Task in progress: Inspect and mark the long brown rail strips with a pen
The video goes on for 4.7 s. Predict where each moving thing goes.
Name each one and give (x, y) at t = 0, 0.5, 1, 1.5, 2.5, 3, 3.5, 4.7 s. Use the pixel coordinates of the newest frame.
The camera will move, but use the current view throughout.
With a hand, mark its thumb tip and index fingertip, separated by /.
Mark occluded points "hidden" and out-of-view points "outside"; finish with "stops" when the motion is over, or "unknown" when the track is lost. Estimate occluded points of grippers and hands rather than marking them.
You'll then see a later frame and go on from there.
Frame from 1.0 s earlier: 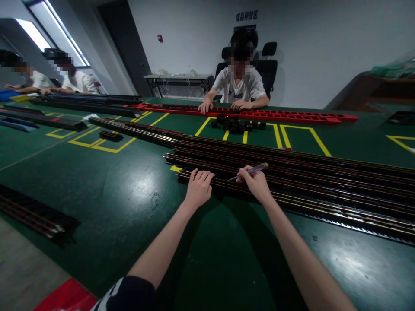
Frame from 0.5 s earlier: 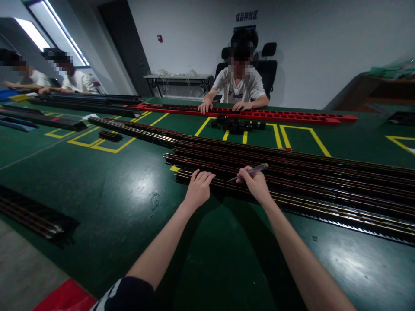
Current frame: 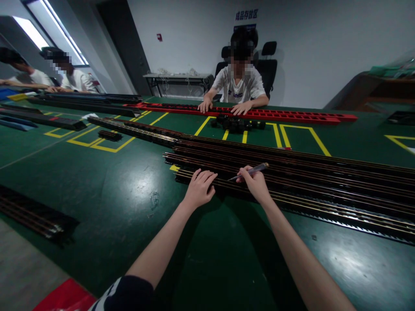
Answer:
long brown rail strip: (271, 198) (271, 198) (271, 198) (270, 198) (268, 197) (263, 195) (261, 195) (256, 193)

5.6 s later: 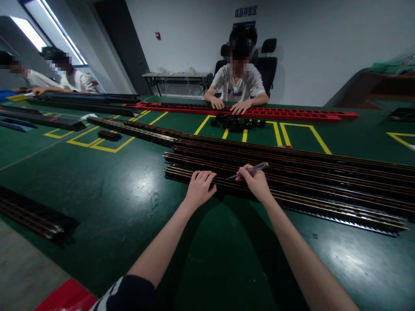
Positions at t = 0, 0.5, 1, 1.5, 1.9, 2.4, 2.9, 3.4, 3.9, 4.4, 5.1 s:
long brown rail strip: (255, 193) (254, 193) (251, 192) (248, 191) (247, 191) (246, 191) (246, 190) (246, 190) (242, 189) (242, 189) (235, 188)

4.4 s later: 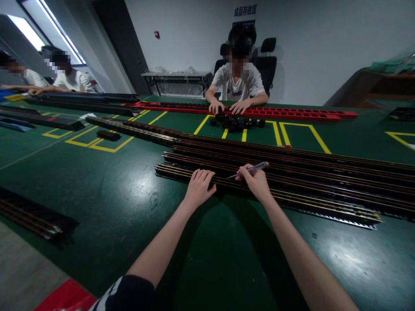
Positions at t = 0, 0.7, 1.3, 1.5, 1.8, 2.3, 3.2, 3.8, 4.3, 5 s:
long brown rail strip: (241, 188) (235, 187) (235, 187) (235, 187) (233, 187) (233, 186) (232, 186) (229, 185) (226, 185) (224, 184)

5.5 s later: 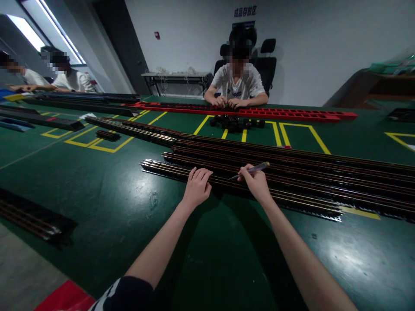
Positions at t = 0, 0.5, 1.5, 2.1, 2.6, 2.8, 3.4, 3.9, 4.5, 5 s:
long brown rail strip: (221, 183) (221, 183) (216, 181) (215, 181) (214, 181) (215, 181) (215, 181) (211, 180) stops
left hand: (208, 182)/(214, 174) (216, 185)/(214, 174) (211, 182)/(213, 172) (210, 182)/(214, 173) (210, 182)/(214, 174) (210, 182)/(214, 174) (211, 182)/(214, 174) (207, 181)/(213, 172) (211, 183)/(215, 173) (214, 184)/(215, 174)

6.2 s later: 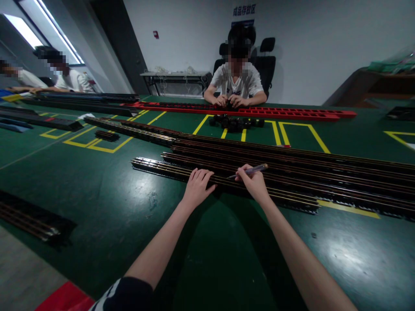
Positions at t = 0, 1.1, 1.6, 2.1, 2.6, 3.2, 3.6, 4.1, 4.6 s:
grey marking pen: (249, 171) (251, 170) (256, 170) (260, 170) (260, 169) (260, 170) (257, 170) (248, 171) (249, 171)
long brown rail strip: (208, 179) (206, 178) (205, 178) (205, 178) (204, 178) (204, 178) (202, 177) (196, 175) (196, 175)
left hand: (213, 183)/(214, 174) (212, 182)/(212, 174) (212, 182)/(212, 174) (212, 182)/(212, 174) (212, 182)/(211, 174) (212, 182)/(212, 174) (211, 181)/(212, 173) (204, 180)/(211, 172) (212, 184)/(215, 173)
right hand: (237, 167)/(237, 175) (240, 166)/(239, 175) (246, 167)/(244, 174) (251, 169)/(248, 175) (250, 168)/(248, 175) (250, 168)/(248, 175) (247, 167)/(246, 175) (237, 168)/(237, 175) (237, 168)/(237, 175)

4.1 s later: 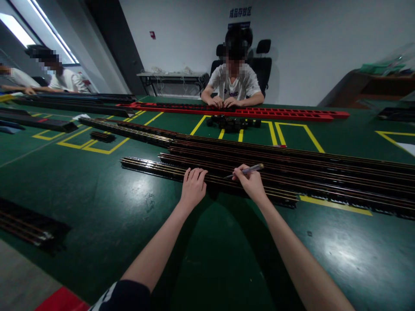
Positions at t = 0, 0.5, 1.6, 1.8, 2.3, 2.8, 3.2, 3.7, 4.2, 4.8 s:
grey marking pen: (245, 171) (246, 171) (246, 171) (246, 171) (250, 170) (253, 170) (255, 170) (251, 170) (246, 172) (246, 171)
long brown rail strip: (194, 175) (194, 175) (194, 176) (191, 175) (190, 175) (190, 175) (190, 175) (188, 174) stops
left hand: (202, 180)/(208, 172) (210, 184)/(212, 173) (211, 182)/(210, 174) (209, 182)/(209, 174) (208, 181)/(207, 173) (207, 181)/(208, 173) (207, 181)/(208, 173) (205, 181)/(208, 173) (202, 181)/(209, 172) (204, 183)/(212, 173)
right hand: (234, 168)/(234, 175) (234, 168)/(234, 176) (235, 167)/(234, 176) (235, 167)/(234, 175) (238, 166)/(238, 175) (243, 168)/(241, 174) (245, 168)/(243, 175) (239, 167)/(239, 175) (235, 167)/(235, 176) (235, 168)/(235, 176)

